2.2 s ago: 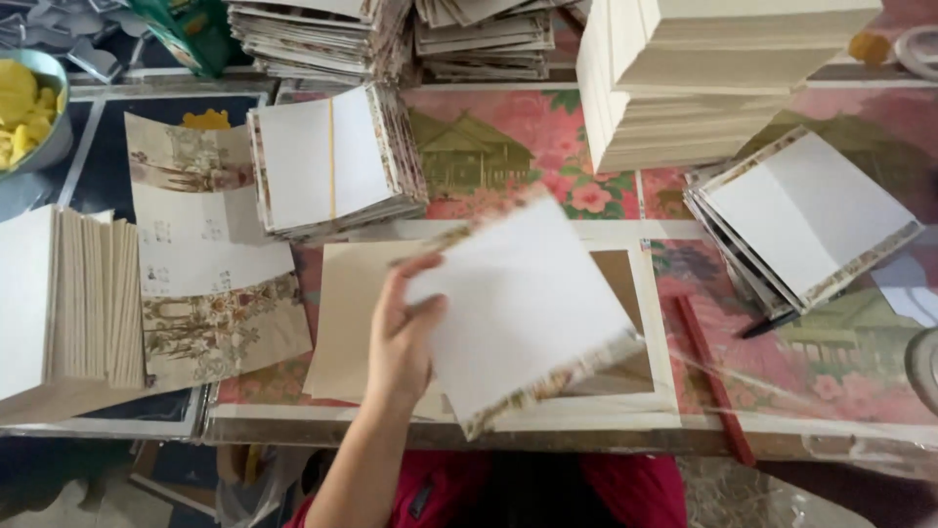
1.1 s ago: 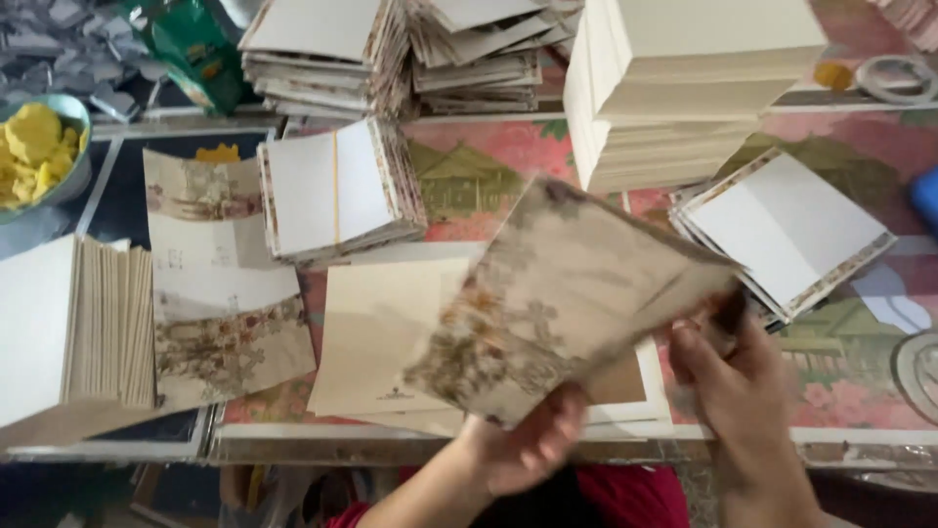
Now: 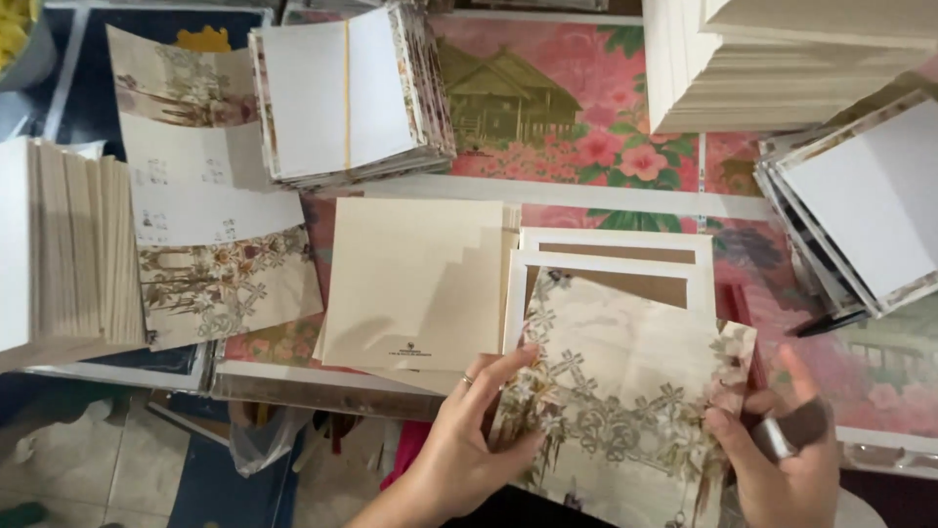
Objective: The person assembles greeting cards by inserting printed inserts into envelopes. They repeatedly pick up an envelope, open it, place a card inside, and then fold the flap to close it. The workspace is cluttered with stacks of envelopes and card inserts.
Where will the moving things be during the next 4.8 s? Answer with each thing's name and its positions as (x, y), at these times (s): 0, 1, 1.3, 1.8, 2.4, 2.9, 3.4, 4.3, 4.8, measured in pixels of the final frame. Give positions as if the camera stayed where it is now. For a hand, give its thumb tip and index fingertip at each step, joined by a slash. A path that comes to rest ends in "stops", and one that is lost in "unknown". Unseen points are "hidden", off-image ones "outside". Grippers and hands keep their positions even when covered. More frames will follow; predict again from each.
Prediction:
floral gatefold card insert: (623, 403) (610, 345) (611, 343) (614, 341) (605, 347) (606, 348) (611, 348) (629, 296) (616, 308)
red creasing stick: (743, 330) (743, 330) (743, 330) (743, 330) (743, 330) (743, 330) (743, 330) (699, 374) (657, 424)
small metal blade: (791, 431) (726, 363) (726, 365) (727, 363) (727, 361) (730, 354) (711, 335) hidden hidden
left hand: (539, 429)/(532, 347) (522, 338)/(503, 268) (521, 339)/(505, 270) (522, 336)/(507, 272) (521, 339)/(509, 274) (523, 337)/(507, 278) (526, 341)/(544, 291) (643, 358)/(657, 315) (597, 454)/(599, 433)
right hand: (719, 411)/(783, 352) (691, 329)/(693, 306) (684, 328)/(696, 308) (685, 324)/(700, 304) (698, 332)/(700, 299) (699, 329)/(691, 298) (688, 328)/(687, 295) (742, 408)/(711, 352) (561, 263)/(528, 238)

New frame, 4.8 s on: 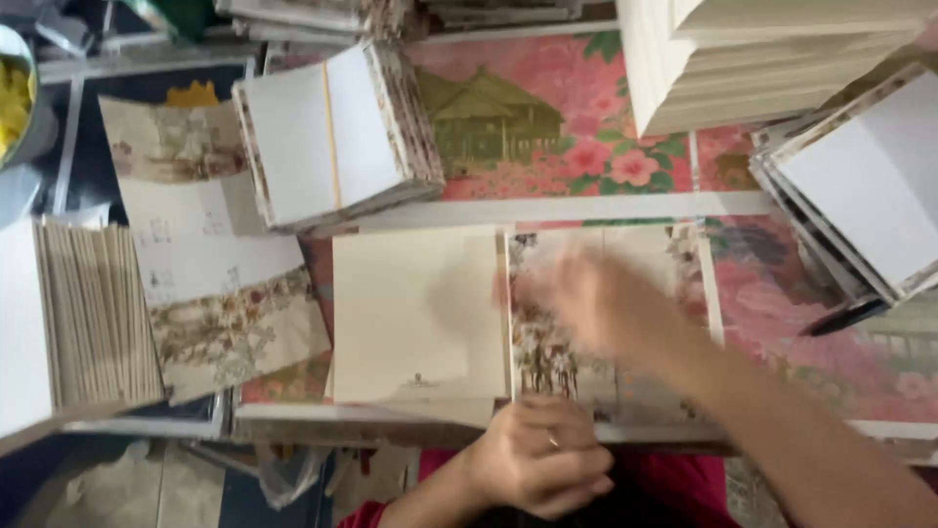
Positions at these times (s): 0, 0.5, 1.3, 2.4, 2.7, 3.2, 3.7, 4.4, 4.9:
floral gatefold card insert: (613, 323) (599, 329) (634, 333) (613, 323) (607, 325) (625, 336) hidden hidden hidden
floral gatefold card insert: (872, 183) (872, 183) (872, 183) (872, 183) (872, 183) (872, 183) (872, 183) (913, 196) (724, 429)
cream card cover with brown inner panel: hidden hidden hidden hidden hidden hidden (364, 314) (403, 323) (403, 323)
red creasing stick: (673, 430) (616, 506) hidden (652, 454) (916, 479) (758, 436) (790, 437) (922, 395) (922, 395)
small metal blade: hidden hidden hidden hidden hidden (716, 371) (830, 331) outside hidden
left hand: (604, 476)/(606, 452) (559, 430)/(521, 325) (508, 431)/(455, 373) (494, 424)/(452, 375) (481, 418)/(436, 375) (679, 469)/(682, 367) (393, 411)/(381, 420) (460, 417)/(473, 450) (598, 405)/(649, 385)
right hand: (556, 278)/(521, 256) (657, 510)/(611, 484) unknown

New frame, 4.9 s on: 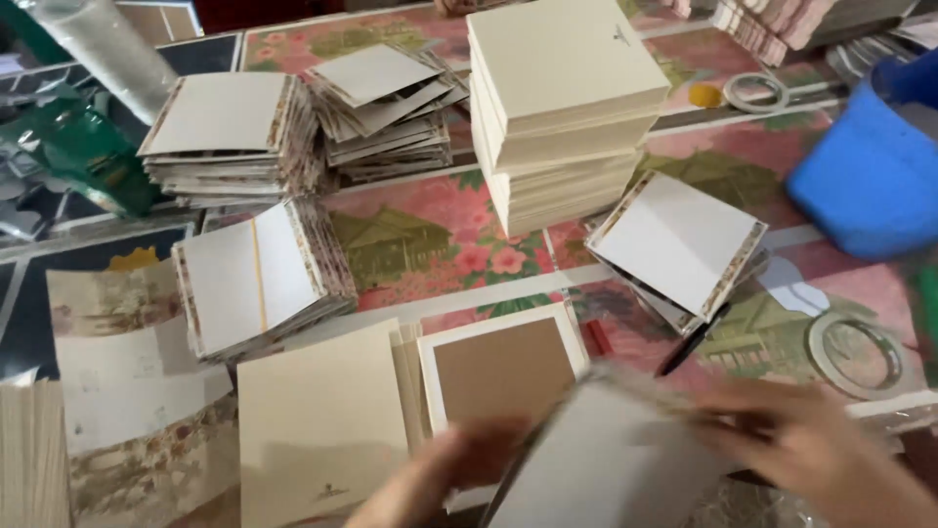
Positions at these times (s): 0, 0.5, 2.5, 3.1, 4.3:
floral gatefold card insert: (608, 462) (551, 471) (528, 457) (539, 439) (503, 381)
small metal blade: hidden hidden hidden (668, 415) (618, 371)
left hand: (462, 440)/(514, 423) (533, 469)/(538, 430) (427, 411)/(430, 416) (457, 449)/(450, 408) (443, 403)/(415, 356)
right hand: (714, 432)/(703, 406) (559, 436)/(551, 367) (728, 459)/(710, 428) (622, 424)/(632, 385) (586, 374)/(587, 348)

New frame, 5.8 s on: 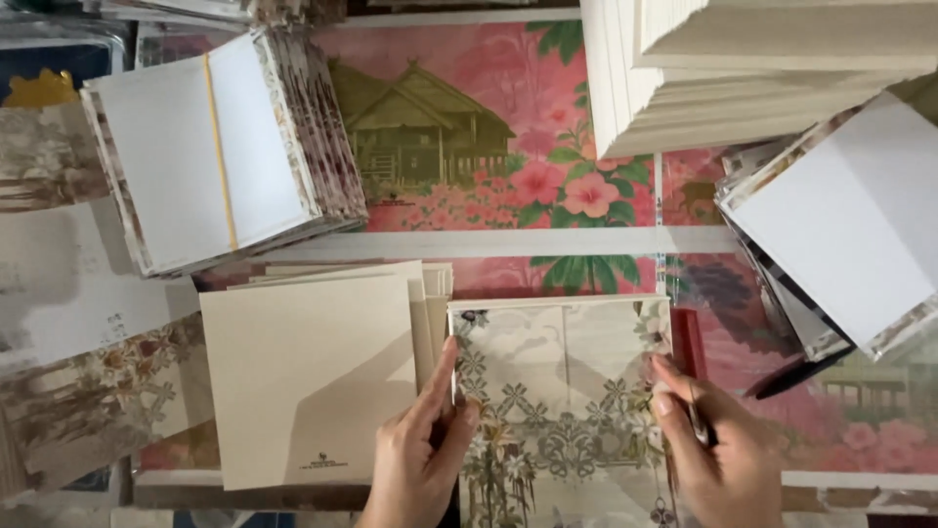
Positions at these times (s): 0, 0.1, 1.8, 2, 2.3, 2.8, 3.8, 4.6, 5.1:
floral gatefold card insert: (567, 418) (566, 418) (565, 442) (560, 441) (560, 441) (565, 435) (567, 430) (578, 434) hidden
red creasing stick: (689, 352) (689, 352) (621, 410) (596, 467) outside outside outside outside outside
small metal blade: (698, 425) (699, 426) hidden hidden hidden hidden hidden (683, 489) (712, 400)
left hand: (472, 412)/(449, 339) (472, 412)/(449, 339) outside outside/(352, 499) (346, 515)/(365, 476) outside/(434, 488) outside outside/(617, 516) (321, 490)/(320, 478)
right hand: (667, 400)/(662, 362) (667, 401)/(660, 364) (633, 400)/(594, 358) (497, 482)/(450, 450) (478, 454)/(503, 485) outside (489, 522)/(472, 476) (648, 495)/(678, 482) (694, 410)/(716, 375)

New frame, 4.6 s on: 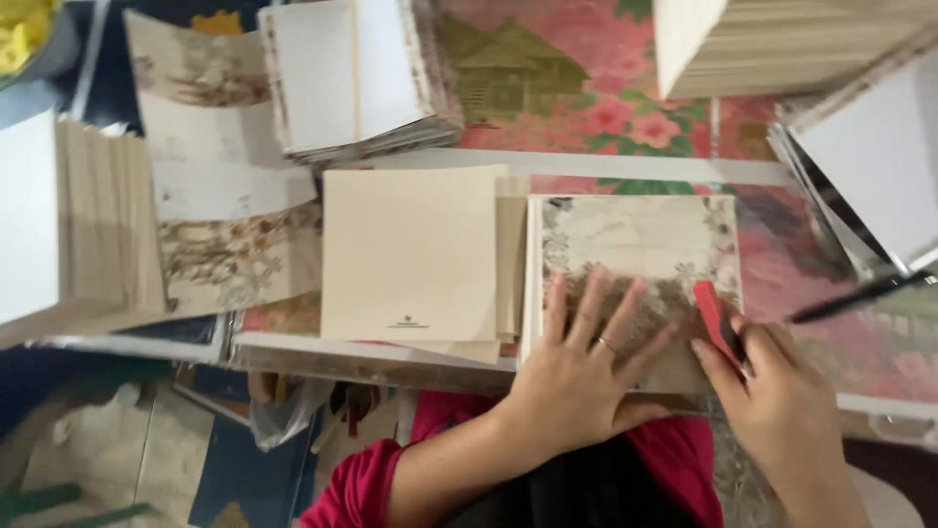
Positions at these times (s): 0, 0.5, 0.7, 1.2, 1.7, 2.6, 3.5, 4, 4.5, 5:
floral gatefold card insert: (879, 161) (879, 161) (918, 143) outside (697, 393) (696, 391) (672, 426) (426, 101) (540, 288) (640, 376)
cream card cover with brown inner panel: hidden (377, 263) (386, 257) (399, 252) stops
red creasing stick: (718, 330) (791, 334) (807, 321) stops
small metal blade: (736, 345) (763, 292) (776, 300) (817, 322) (873, 353) hidden hidden hidden hidden (845, 365)
left hand: (669, 412)/(682, 322) (394, 358)/(394, 346) (401, 330)/(436, 393) (491, 374)/(510, 359) (651, 368)/(665, 349) (624, 391)/(639, 311) (576, 399)/(613, 386) (381, 200)/(360, 180) (489, 241)/(483, 244) (541, 291)/(534, 241)
right hand: (703, 351)/(731, 342) (746, 299)/(767, 273) outside outside (842, 360)/(837, 317) (684, 370)/(709, 294) unknown

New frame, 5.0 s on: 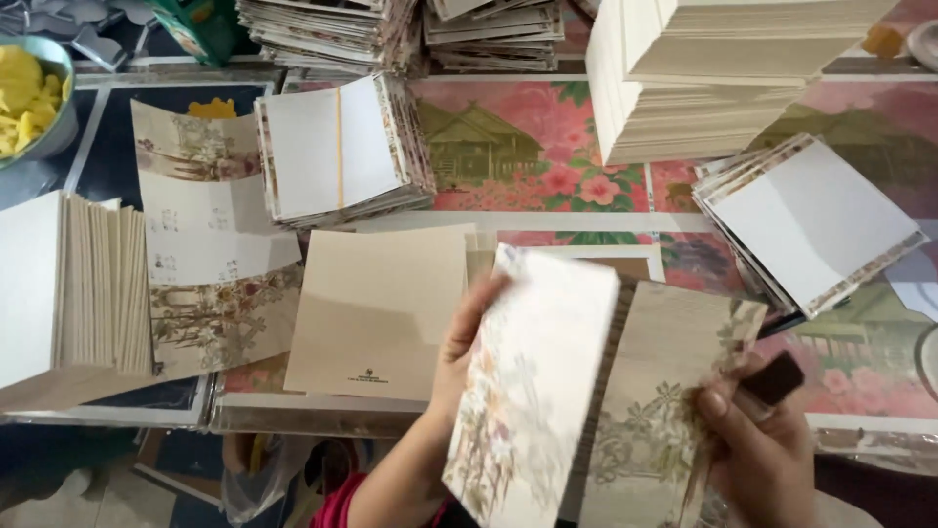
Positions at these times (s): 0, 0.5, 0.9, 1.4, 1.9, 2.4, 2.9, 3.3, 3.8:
floral gatefold card insert: (601, 403) (609, 405) (598, 320) (591, 311) (593, 307) (587, 308) (584, 310) (584, 308) (593, 302)
small metal blade: (769, 381) (734, 403) (701, 308) (698, 306) (703, 303) (695, 307) (692, 304) (683, 296) (717, 305)
left hand: (506, 331)/(499, 288) (524, 388)/(523, 347) (515, 297)/(509, 258) (510, 290)/(496, 249) (510, 285)/(497, 244) (510, 284)/(500, 250) (510, 288)/(500, 251) (509, 290)/(500, 253) (521, 302)/(554, 259)
right hand: (708, 399)/(727, 370) (682, 390)/(704, 341) (662, 301)/(668, 270) (654, 291)/(661, 273) (657, 295)/(664, 274) (667, 292)/(661, 277) (663, 291)/(656, 276) (658, 288)/(651, 274) (677, 314)/(704, 295)

